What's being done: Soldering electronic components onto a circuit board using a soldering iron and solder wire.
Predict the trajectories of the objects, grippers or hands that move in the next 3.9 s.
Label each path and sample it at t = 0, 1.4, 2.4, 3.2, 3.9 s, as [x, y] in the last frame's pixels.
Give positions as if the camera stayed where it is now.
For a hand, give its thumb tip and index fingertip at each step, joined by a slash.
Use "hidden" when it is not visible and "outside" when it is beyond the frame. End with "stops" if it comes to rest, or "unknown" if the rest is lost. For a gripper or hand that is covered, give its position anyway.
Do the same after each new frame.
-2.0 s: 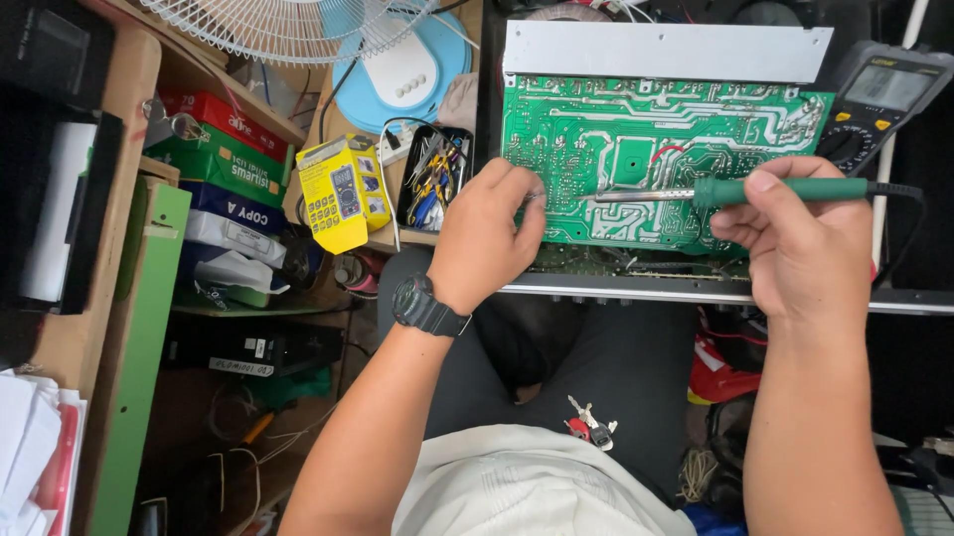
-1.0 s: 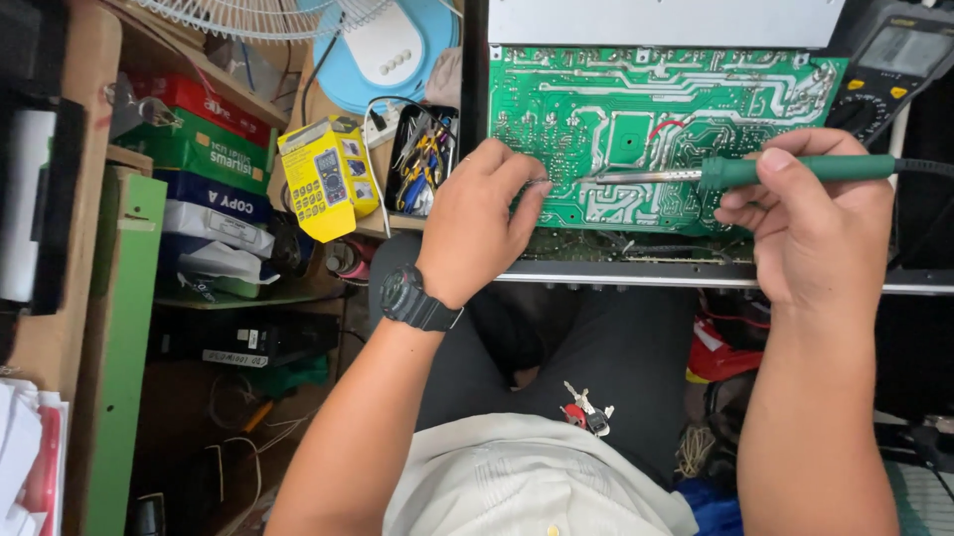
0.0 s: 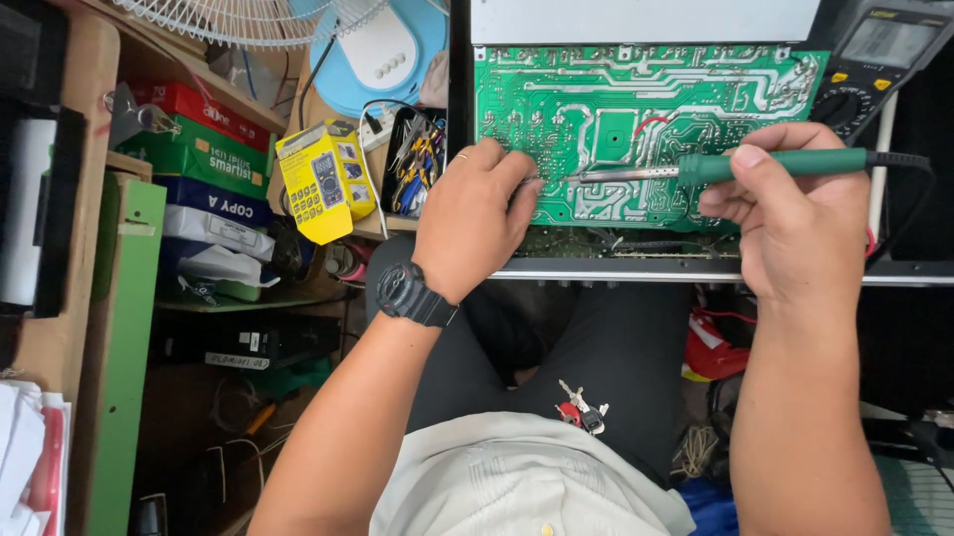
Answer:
bundle of solder wire: [532, 180] [513, 163] [523, 186] stops
left hand: [537, 182]/[526, 183] [518, 170]/[516, 160] [533, 185]/[523, 183] stops

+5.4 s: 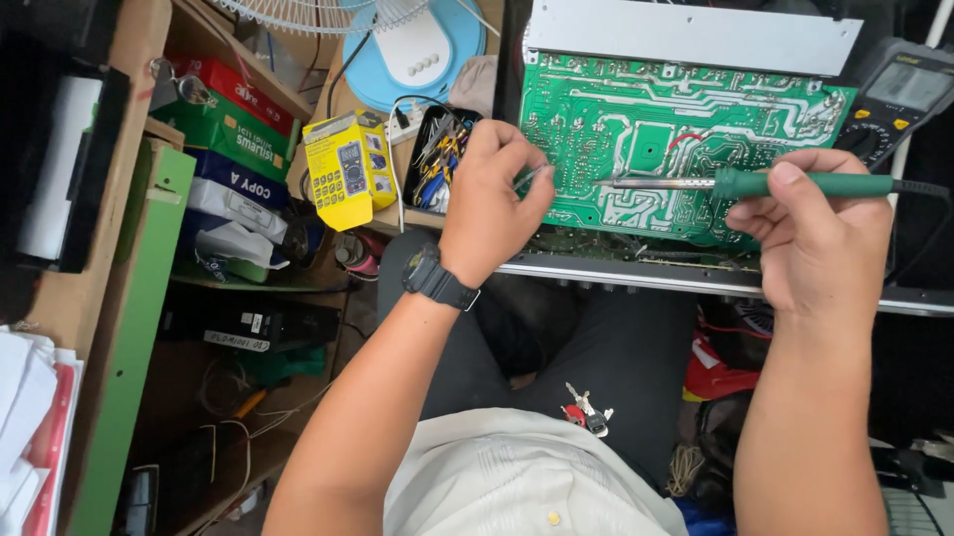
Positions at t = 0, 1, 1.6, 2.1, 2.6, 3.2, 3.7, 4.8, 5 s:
green-handled soldering iron: [741, 183] [728, 177] [727, 177] [727, 173] [727, 175] [731, 176] [806, 147] [651, 186] [741, 169]
bundle of solder wire: [529, 176] [521, 167] [506, 151] [518, 159] [515, 157] [500, 148] [540, 238] [565, 255] [480, 200]
left hand: [548, 169]/[538, 172] [541, 159]/[535, 166] [524, 142]/[525, 143] [530, 159]/[529, 161] [526, 156]/[525, 161] [518, 151]/[514, 136] [532, 196]/[567, 225] [553, 251]/[560, 238] [492, 197]/[503, 196]
right hand: [777, 168]/[784, 166] [763, 163]/[774, 160] [764, 162]/[773, 160] [766, 160]/[774, 161] [764, 163]/[772, 162] [773, 163]/[783, 161] [790, 227]/[834, 195] [610, 227]/[646, 226] [799, 216]/[774, 202]

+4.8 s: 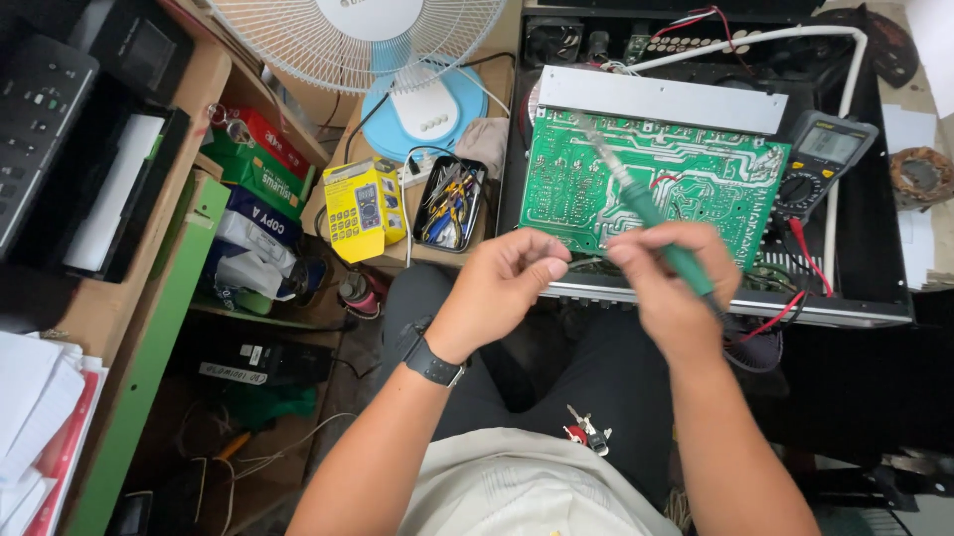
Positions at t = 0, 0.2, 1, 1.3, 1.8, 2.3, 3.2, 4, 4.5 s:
green-handled soldering iron: [641, 204] [709, 191] [707, 192] [700, 202] [692, 203] stops
bundle of solder wire: [571, 264] [497, 220] [530, 189] [533, 188] [534, 194] stops
left hand: [561, 261]/[566, 251] [509, 216]/[516, 218] [542, 187]/[539, 192] [542, 192]/[538, 198] stops
right hand: [609, 239]/[639, 236] [756, 223]/[737, 217] [741, 182]/[739, 189] [730, 186]/[728, 197] [720, 188]/[721, 199] stops

